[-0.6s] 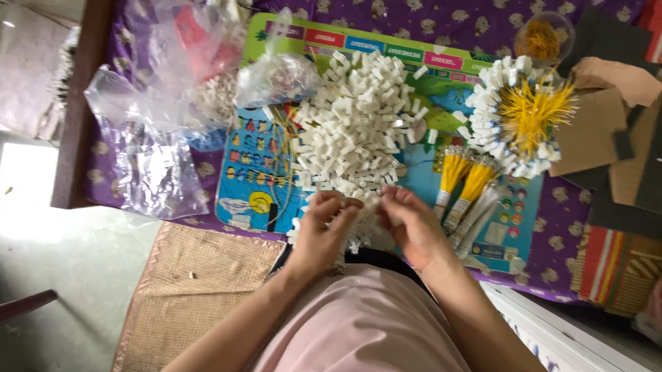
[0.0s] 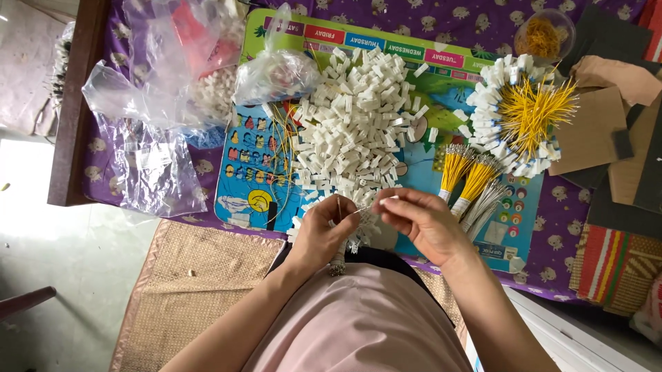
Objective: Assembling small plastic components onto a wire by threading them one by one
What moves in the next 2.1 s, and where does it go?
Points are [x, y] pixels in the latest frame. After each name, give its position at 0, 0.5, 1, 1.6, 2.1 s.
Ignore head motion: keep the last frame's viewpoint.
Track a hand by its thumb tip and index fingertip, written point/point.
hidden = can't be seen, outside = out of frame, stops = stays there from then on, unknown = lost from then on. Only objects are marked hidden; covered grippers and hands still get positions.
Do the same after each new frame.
small white plastic connector: [389, 199] [375, 211] [366, 213] hidden hidden
left hand: [362, 218]/[358, 217] [365, 220]/[361, 226] [362, 216]/[360, 223] [354, 205]/[361, 199] [358, 209]/[360, 210]
right hand: [386, 201]/[380, 192] [380, 195]/[375, 194] [368, 202]/[363, 200] [410, 181]/[409, 184] [394, 192]/[396, 180]

